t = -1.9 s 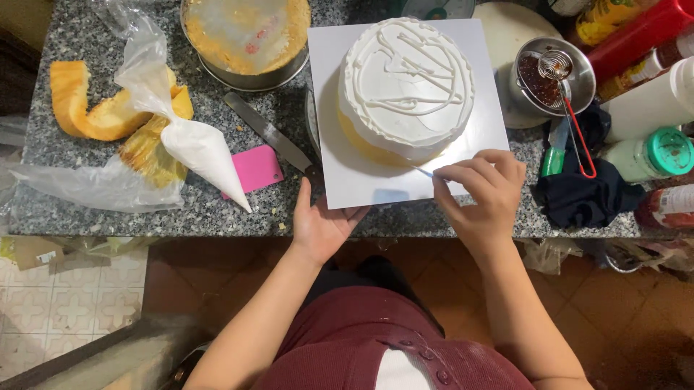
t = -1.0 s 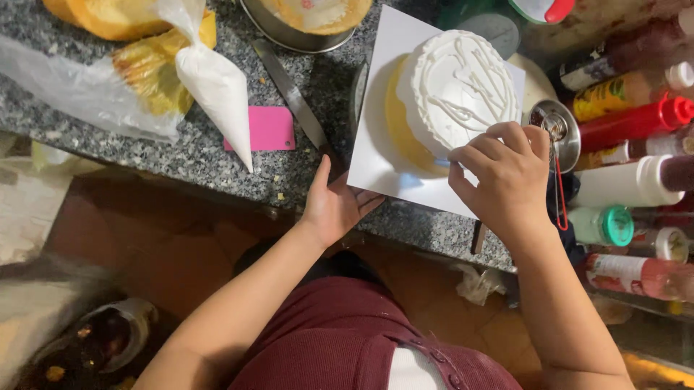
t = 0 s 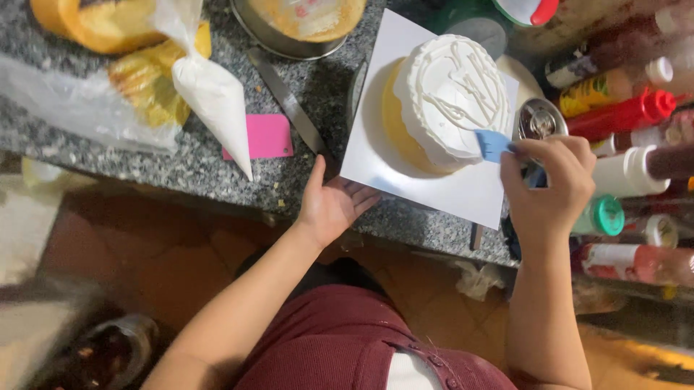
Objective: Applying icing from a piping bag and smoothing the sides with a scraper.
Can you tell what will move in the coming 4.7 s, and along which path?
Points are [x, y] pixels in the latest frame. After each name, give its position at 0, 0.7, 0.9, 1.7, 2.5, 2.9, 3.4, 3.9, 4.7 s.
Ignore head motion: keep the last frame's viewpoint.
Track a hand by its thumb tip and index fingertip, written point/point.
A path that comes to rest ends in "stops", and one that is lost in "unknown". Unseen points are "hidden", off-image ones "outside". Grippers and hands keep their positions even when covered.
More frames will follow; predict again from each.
white iced cake on square board: [447, 104] [446, 112] [447, 111] [446, 110] [444, 109] [441, 110] [439, 110] [437, 114] [442, 118]
small blue scraper: [493, 145] [459, 185] [453, 175] [465, 181] [486, 182] [449, 174] [507, 187] [454, 173] [547, 221]
left hand: [320, 157]/[364, 164] [331, 161]/[369, 173] [334, 162]/[370, 172] [319, 158]/[355, 174] [316, 157]/[354, 173] [316, 161]/[357, 176] [301, 154]/[344, 167] [314, 171]/[357, 179] [326, 186]/[363, 192]
right hand: [507, 159]/[515, 146] [461, 196]/[471, 199] [452, 185]/[462, 189] [467, 191]/[476, 193] [487, 190]/[493, 193] [451, 182]/[461, 186] [509, 196]/[515, 199] [458, 183]/[463, 183] [544, 229]/[552, 234]

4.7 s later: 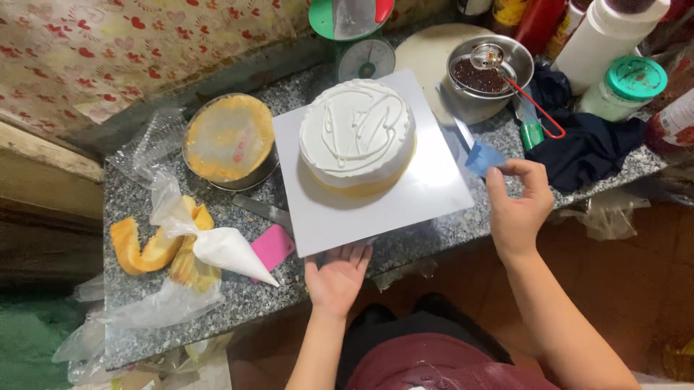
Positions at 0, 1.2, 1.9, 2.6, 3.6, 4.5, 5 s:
small blue scraper: [485, 159] [479, 188] [480, 187] [414, 178] [344, 204] [325, 192] [341, 179]
left hand: [305, 248]/[335, 234] [304, 244]/[336, 228] [293, 246]/[323, 231] [316, 222]/[350, 215] [296, 228]/[327, 224] [321, 232]/[354, 233] [316, 230]/[351, 230]
right hand: [489, 167]/[499, 167] [486, 197]/[497, 195] [493, 202]/[499, 196] [417, 190]/[429, 184] [350, 209]/[356, 210] [331, 197]/[335, 198] [346, 188]/[351, 188]

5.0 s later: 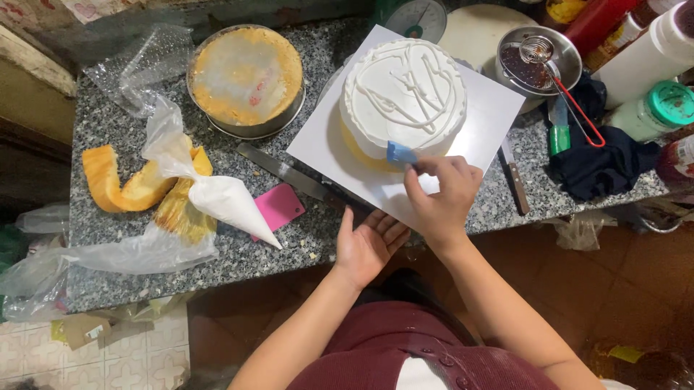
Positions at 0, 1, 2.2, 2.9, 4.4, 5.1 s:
small blue scraper: [402, 154] [421, 157] [433, 154] [412, 160] [521, 143] [479, 151]
left hand: [344, 205]/[384, 209] [306, 202]/[345, 198] [300, 202]/[339, 196] [300, 205]/[343, 201] [318, 206]/[362, 203] [327, 207]/[362, 199]
right hand: [405, 165]/[413, 165] [432, 161]/[438, 161] [443, 159]/[449, 160] [418, 170]/[426, 169] [530, 161]/[540, 155] [484, 158]/[497, 158]

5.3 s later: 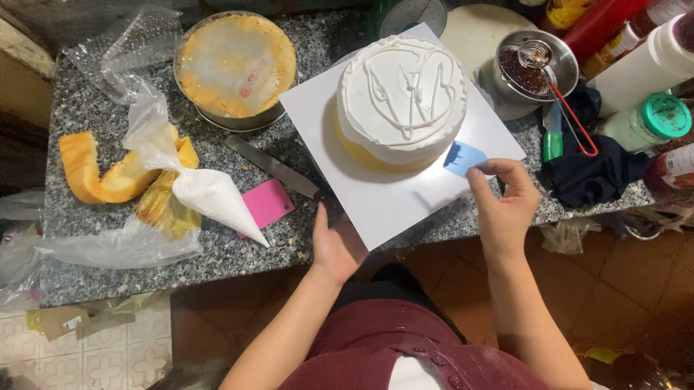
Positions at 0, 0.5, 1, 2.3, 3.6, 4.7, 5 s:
white iced cake on square board: [401, 103] [399, 107] [402, 108] [403, 111] [397, 118] stops
small blue scraper: [464, 159] [410, 172] [404, 164] [435, 163] [449, 163] [428, 169] [440, 163]
left hand: [319, 205]/[356, 199] [307, 201]/[347, 199] [325, 204]/[365, 206] [275, 198]/[322, 188] [284, 202]/[330, 190] [286, 202]/[329, 197] [277, 204]/[319, 197]
right hand: [465, 170]/[477, 169] [416, 180]/[426, 176] [410, 171]/[416, 172] [443, 169]/[450, 171] [458, 166]/[467, 169] [438, 174]/[444, 177] [450, 166]/[458, 168]

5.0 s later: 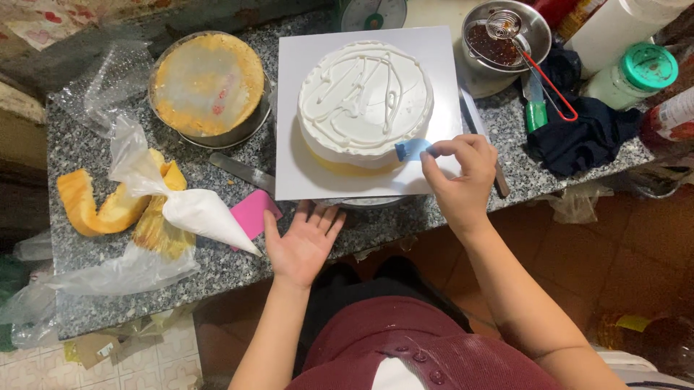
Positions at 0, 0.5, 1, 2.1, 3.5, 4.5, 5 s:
small blue scraper: [412, 149] [469, 140] [405, 199] [266, 247] [256, 242] [266, 227] [302, 239]
pink plastic scraper: [254, 213] [254, 213] [279, 208] [254, 236] [244, 254] [250, 252] [260, 201]
left hand: [261, 209]/[303, 197] [276, 211]/[317, 200] [279, 229]/[259, 191] [233, 222]/[237, 215] [228, 255]/[234, 241] [235, 253]/[241, 238] [258, 215]/[243, 198]
right hand: [423, 151]/[430, 152] [482, 156]/[490, 150] [417, 205]/[422, 199] [270, 250]/[277, 248] [261, 242]/[267, 237] [271, 230]/[278, 228] [309, 245]/[313, 241]

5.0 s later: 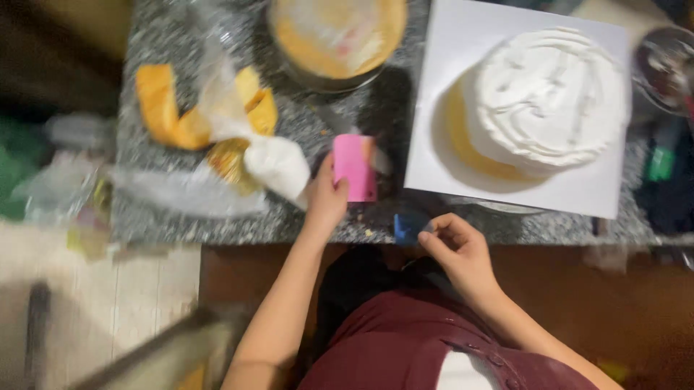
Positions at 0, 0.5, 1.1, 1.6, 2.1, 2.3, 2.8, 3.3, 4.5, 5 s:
white iced cake on square board: [544, 104] [544, 104] [544, 104] [544, 104] [537, 95] [555, 101] [570, 92] [583, 84] [573, 83] [573, 80]
small blue scraper: [410, 227] outside outside outside outside outside [656, 202] [607, 179] [627, 163] [621, 158]
pink plastic scraper: [354, 168] [384, 158] stops
left hand: [347, 182]/[333, 158] [462, 232]/[465, 229] outside [674, 214]/[683, 201] [462, 212]/[482, 226] [433, 201]/[468, 209] [424, 192]/[463, 190] [450, 192]/[489, 200] [407, 180]/[450, 169] [412, 181]/[454, 166]
right hand: [417, 236]/[422, 234] outside outside outside outside outside [665, 215]/[675, 212] [613, 193]/[626, 187] [635, 167]/[643, 167] [631, 165]/[641, 165]

